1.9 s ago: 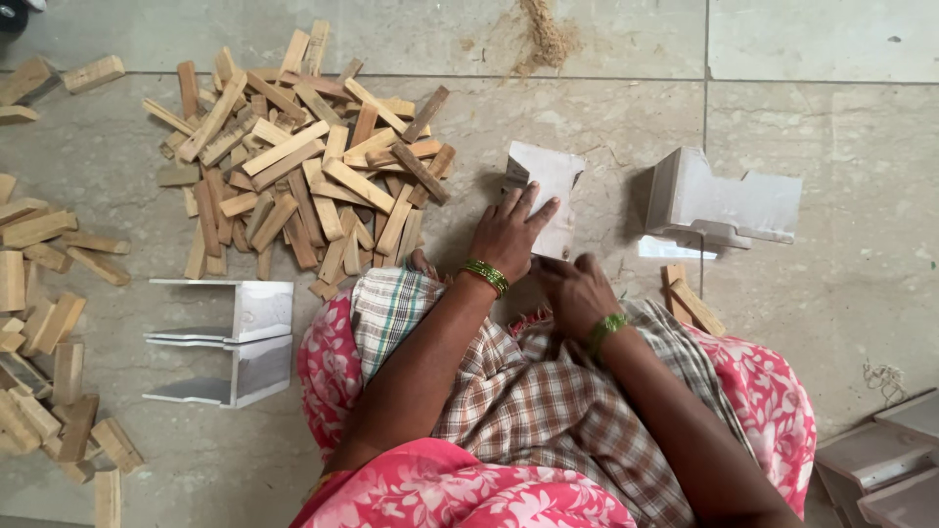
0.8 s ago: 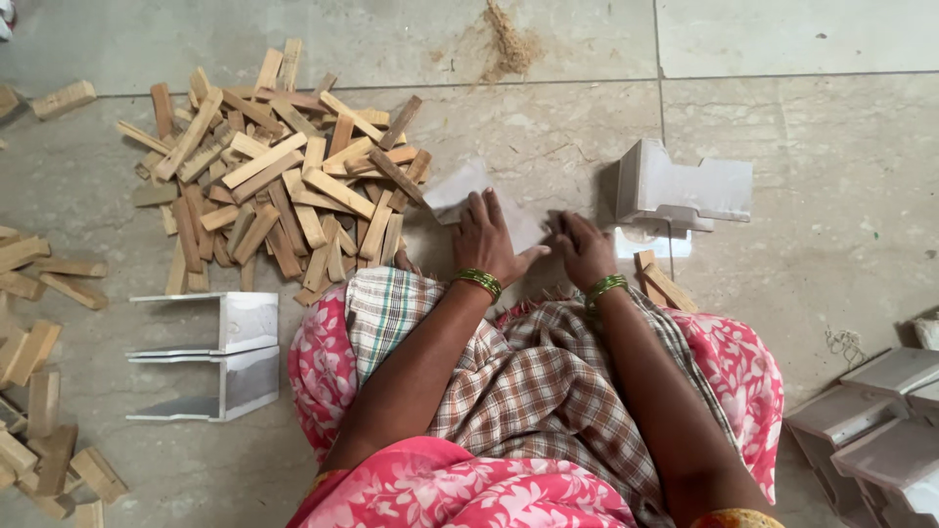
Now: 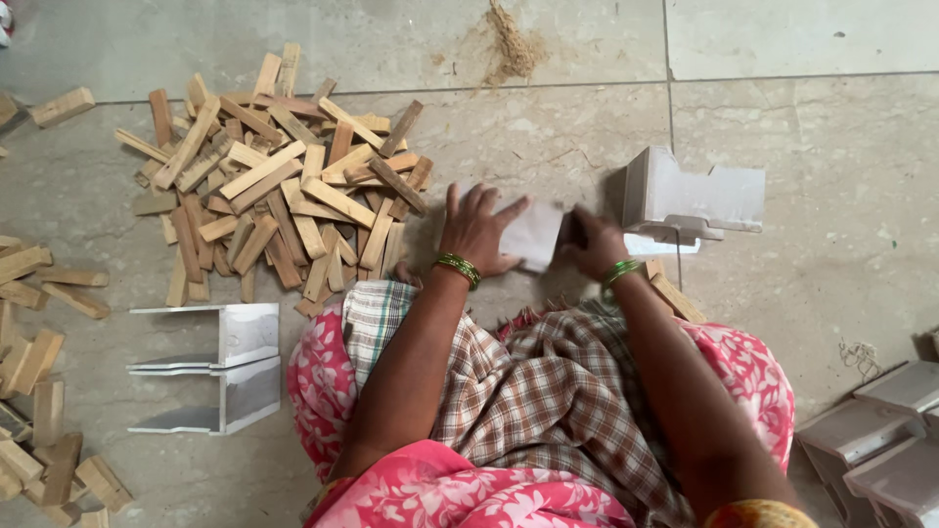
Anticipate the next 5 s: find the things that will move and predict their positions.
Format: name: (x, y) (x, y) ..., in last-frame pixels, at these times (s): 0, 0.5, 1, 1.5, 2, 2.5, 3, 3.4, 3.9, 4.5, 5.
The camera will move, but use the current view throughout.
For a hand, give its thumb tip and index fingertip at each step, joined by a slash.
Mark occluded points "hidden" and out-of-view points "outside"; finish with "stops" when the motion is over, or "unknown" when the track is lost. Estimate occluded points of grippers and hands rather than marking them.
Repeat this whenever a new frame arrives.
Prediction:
grey-white U-shaped holder: (516, 235) (525, 215) (518, 214) (532, 217) (526, 212) (526, 207) (514, 208) (518, 202) (534, 202) (543, 212) (538, 203)
dark flat sanding stick: (571, 230) (595, 220) (560, 220) hidden hidden hidden hidden hidden (594, 195) (600, 201) (536, 254)
left hand: (519, 260)/(527, 196) (540, 223)/(500, 170) (543, 228)/(486, 177) (550, 243)/(503, 182) (539, 228)/(486, 174) (547, 230)/(493, 174) (542, 230)/(487, 174) (535, 224)/(479, 171) (540, 219)/(518, 168) (552, 245)/(508, 178) (550, 224)/(497, 194)
right hand: (561, 253)/(573, 208) (579, 225)/(583, 199) (532, 245)/(538, 235) (517, 269)/(523, 257) (507, 274)/(507, 269) (525, 251)/(534, 234) (544, 229)/(544, 216) (520, 242)/(520, 226) (601, 216)/(632, 178) (607, 211)/(622, 191) (533, 285)/(521, 265)

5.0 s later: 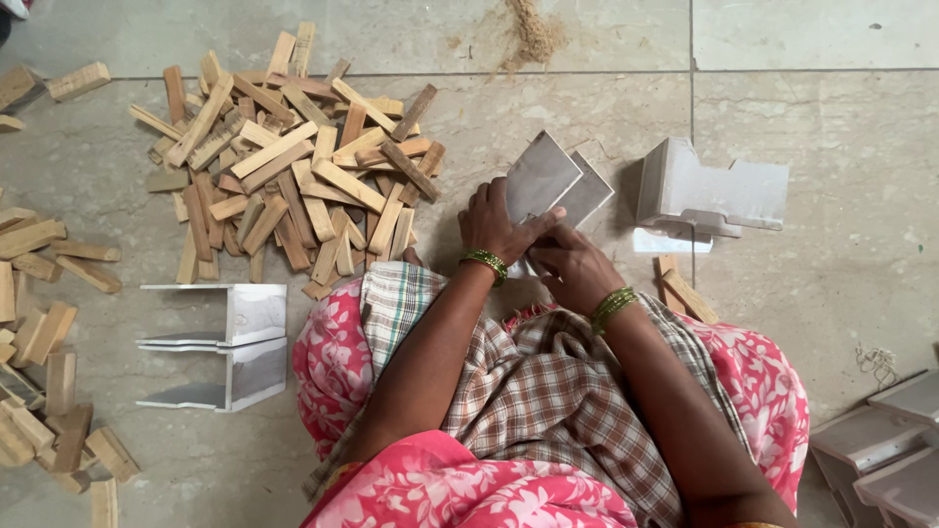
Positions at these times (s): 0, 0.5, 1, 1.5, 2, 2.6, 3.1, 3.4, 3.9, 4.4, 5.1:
left hand: (561, 216)/(508, 184) (570, 221)/(514, 186) (564, 214)/(507, 179) (564, 219)/(510, 183) (571, 230)/(517, 188) (569, 229)/(516, 189) (566, 226)/(514, 186) (557, 210)/(508, 185) (556, 208)/(507, 181) (557, 211)/(506, 182) (551, 205)/(500, 166)
right hand: (542, 277)/(531, 257) (545, 289)/(540, 281) (539, 269)/(534, 267) (530, 242)/(543, 224) (521, 251)/(531, 239) (523, 248)/(526, 245) (523, 243)/(526, 242) (538, 248)/(538, 234) (538, 247)/(538, 235) (532, 247)/(539, 241) (562, 265)/(557, 246)

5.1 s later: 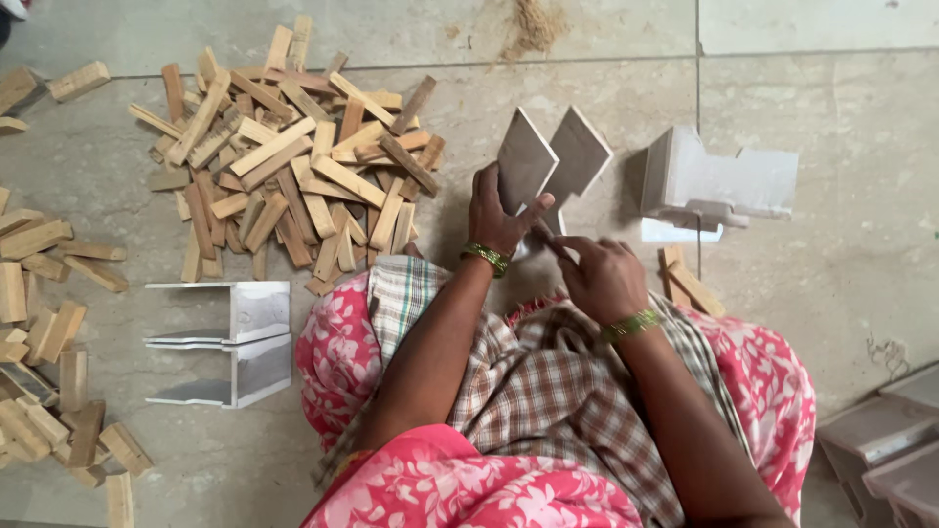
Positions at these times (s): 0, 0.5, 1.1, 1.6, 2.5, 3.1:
grey-white U-shaped holder: (547, 173) (535, 174) (553, 181) (565, 205) (565, 203) (570, 199)
dark flat sanding stick: (555, 245) (568, 217) hidden hidden hidden hidden
left hand: (554, 197)/(502, 158) (546, 230)/(471, 153) (557, 234)/(515, 170) (554, 258)/(531, 182) stops
right hand: (566, 257)/(561, 239) (584, 223)/(591, 218) (564, 242)/(563, 224) (536, 241)/(535, 201) (542, 261)/(536, 218) (539, 253)/(531, 209)

